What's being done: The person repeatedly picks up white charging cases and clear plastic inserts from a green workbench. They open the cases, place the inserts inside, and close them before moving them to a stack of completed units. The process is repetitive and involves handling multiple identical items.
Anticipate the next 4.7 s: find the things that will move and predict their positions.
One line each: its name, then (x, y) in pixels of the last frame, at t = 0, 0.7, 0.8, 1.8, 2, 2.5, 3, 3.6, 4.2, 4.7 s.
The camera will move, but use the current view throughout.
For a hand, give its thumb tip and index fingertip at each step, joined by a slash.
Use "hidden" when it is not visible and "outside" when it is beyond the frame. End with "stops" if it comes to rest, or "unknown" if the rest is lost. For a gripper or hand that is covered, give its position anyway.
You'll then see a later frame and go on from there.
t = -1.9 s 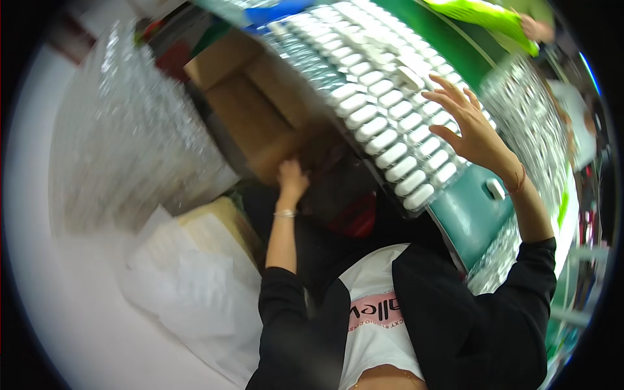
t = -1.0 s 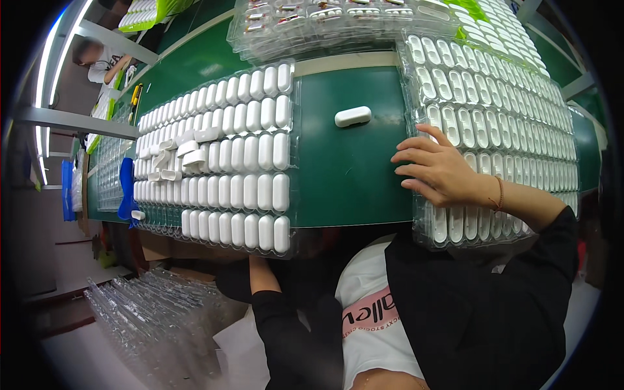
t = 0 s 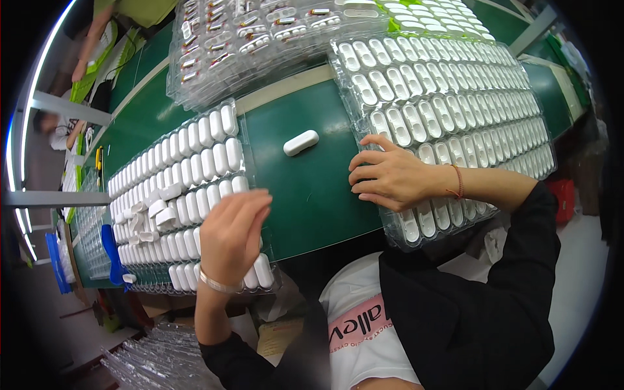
white charging case shell: (301, 143) (297, 135) (290, 145) (288, 205) (305, 208) (312, 198) (318, 202) (322, 203) (321, 203) (325, 199)
white charging case lid: (365, 89) (365, 89) (365, 89) (342, 87) (338, 148) (335, 180) (336, 185) (339, 186) (337, 187) (334, 181)
left hand: (261, 209)/(266, 197) (295, 147)/(290, 131) (283, 152)/(284, 134) (282, 207)/(282, 199) (307, 213)/(286, 186) (310, 206)/(296, 181) (324, 211)/(301, 187) (328, 213)/(306, 188) (312, 209)/(303, 184) (326, 207)/(309, 181)
right hand: (364, 199)/(363, 192) (356, 158)/(352, 151) (350, 71)/(345, 66) (344, 104)/(334, 83) (341, 162)/(315, 127) (341, 188)/(313, 165) (340, 195)/(314, 169) (347, 199)/(313, 174) (341, 190)/(311, 171) (341, 191)/(314, 164)

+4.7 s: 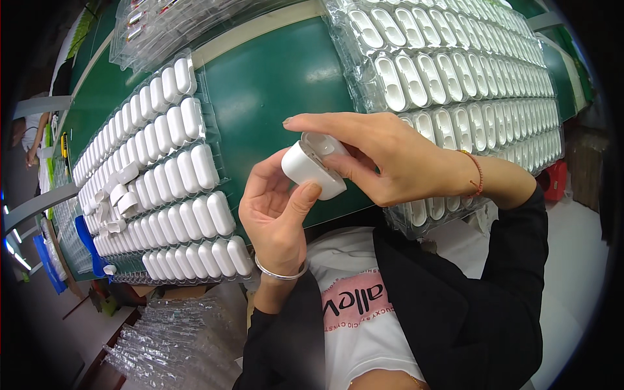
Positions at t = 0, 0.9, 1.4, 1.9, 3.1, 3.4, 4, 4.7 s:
white charging case shell: (312, 173) (308, 204) (246, 190) outside hidden hidden hidden hidden
white charging case lid: (324, 148) (318, 171) (253, 155) outside hidden hidden hidden hidden
left hand: (314, 186)/(289, 147) (311, 219)/(291, 185) (261, 201)/(237, 175) (238, 244)/(223, 230) (269, 237)/(269, 232) (260, 232)/(257, 226) stops
right hand: (334, 163)/(296, 127) (328, 188)/(280, 160) (279, 209)/(262, 190) outside outside outside outside outside

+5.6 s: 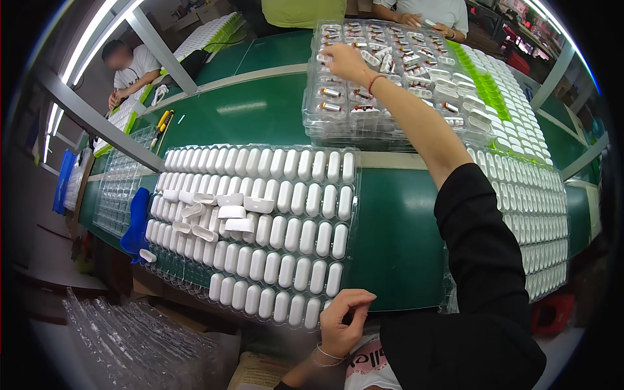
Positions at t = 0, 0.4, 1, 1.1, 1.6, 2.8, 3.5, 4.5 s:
white charging case shell: (258, 205) (258, 205) (258, 205) (258, 205) (258, 205) (328, 231) (408, 305) (412, 280)
white charging case lid: hidden hidden hidden hidden hidden (462, 187) (461, 187) (445, 215)
left hand: (365, 303)/(370, 298) (371, 307)/(378, 302) (372, 315)/(377, 310) (374, 315)/(378, 310) (313, 308)/(318, 306) (319, 246)/(315, 223) (401, 314)/(400, 291) (408, 288)/(404, 264)
right hand: (324, 64)/(320, 56) (323, 101)/(322, 90) (346, 75)/(356, 69) (333, 92)/(340, 85) (367, 54)/(368, 49) (461, 194)/(465, 182) (463, 189)/(465, 172) (450, 211)/(444, 208)

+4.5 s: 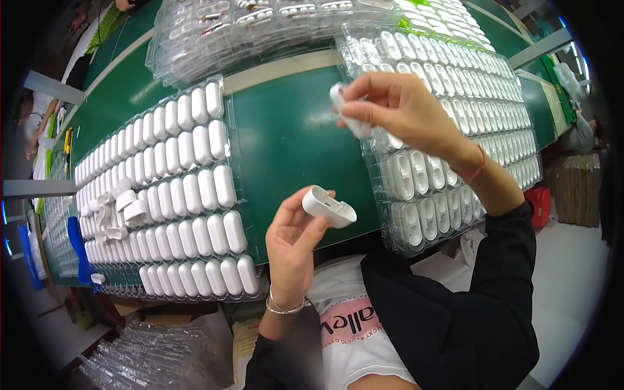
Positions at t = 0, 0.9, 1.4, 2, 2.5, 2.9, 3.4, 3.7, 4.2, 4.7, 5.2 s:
white charging case shell: (329, 207) (301, 203) (307, 202) (310, 194) (312, 194) (315, 203) (314, 204) (285, 193) outside outside outside
white charging case lid: (349, 110) (317, 172) (315, 171) (312, 165) (313, 168) (316, 174) (308, 179) (272, 167) outside outside outside
left hand: (326, 218)/(314, 187) (298, 215)/(280, 182) (304, 216)/(283, 182) (304, 208)/(291, 177) (313, 208)/(294, 178) (310, 217)/(296, 183) (312, 220)/(292, 191) (291, 207)/(272, 180) (296, 256)/(282, 230) (220, 254)/(211, 240) (125, 202)/(124, 188)
right hand: (353, 102)/(346, 102) (333, 199)/(317, 178) (330, 195)/(315, 178) (326, 184)/(317, 173) (334, 184)/(325, 181) (337, 184)/(327, 183) (324, 192)/(320, 185) (312, 196)/(299, 183) outside outside (334, 71)/(327, 66)

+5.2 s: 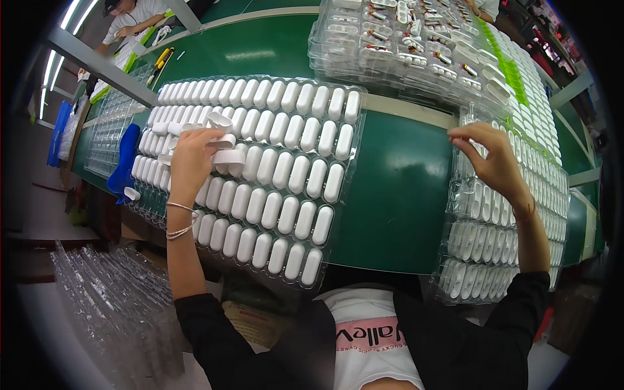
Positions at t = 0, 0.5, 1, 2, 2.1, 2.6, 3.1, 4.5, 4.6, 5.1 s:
white charging case shell: (220, 142) (309, 223) (385, 222) (398, 232) (394, 216) (406, 229) (408, 231) (416, 227) (417, 228) (403, 226)
white charging case lid: hidden (498, 134) (486, 134) (442, 200) (444, 199) (441, 209) (439, 211) (437, 210) (438, 211) (422, 207)
left hand: (210, 147)/(217, 134) (305, 230)/(302, 208) (378, 240)/(385, 224) (389, 235)/(398, 219) (401, 226)/(399, 201) (404, 232)/(400, 203) (409, 239)/(402, 207) (412, 230)/(408, 206) (414, 233)/(410, 207) (395, 229)/(391, 203)
right hand: (457, 140)/(453, 134) (497, 155)/(494, 148) (486, 127)/(492, 129) (442, 209)/(436, 194) (441, 211)/(437, 194) (438, 225)/(433, 205) (434, 231)/(431, 212) (432, 227)/(436, 224) (435, 227)/(438, 226) (427, 229)/(432, 217)

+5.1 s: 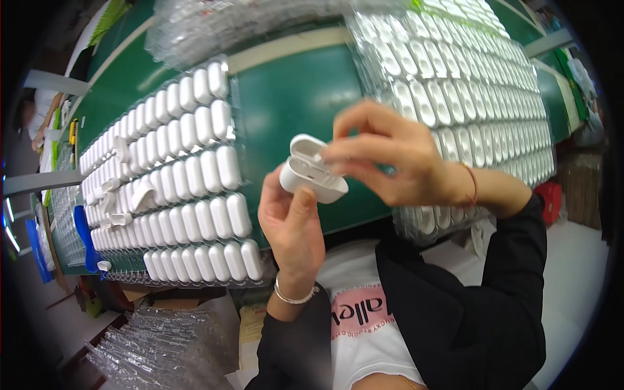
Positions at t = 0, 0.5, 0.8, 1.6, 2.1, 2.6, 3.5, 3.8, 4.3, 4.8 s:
white charging case shell: (313, 179) (182, 2) outside outside outside outside outside outside hidden hidden
white charging case lid: (311, 151) outside outside outside outside outside outside outside hidden hidden
white charging case shell: (107, 202) (107, 202) (107, 202) (107, 202) (107, 203) (242, 254) (334, 192) (328, 183) (328, 178) (320, 184)
white charging case lid: hidden hidden hidden hidden hidden (419, 25) (414, 27) (385, 52) (349, 146) (344, 154)
left hand: (298, 190)/(291, 158) (294, 231)/(263, 194) (281, 242)/(247, 207) (109, 226)/(105, 221) (118, 202)/(112, 197) (259, 251)/(232, 243) (340, 199)/(328, 174) (334, 195)/(309, 161) (323, 185)/(307, 149) (320, 195)/(294, 161)
right hand: (340, 172)/(333, 157) outside outside (403, 63)/(396, 56) (395, 74)/(389, 68) (414, 27)/(419, 37) (412, 26)/(420, 27) (386, 52)/(382, 55) (355, 155)/(347, 143) (357, 178)/(342, 155)

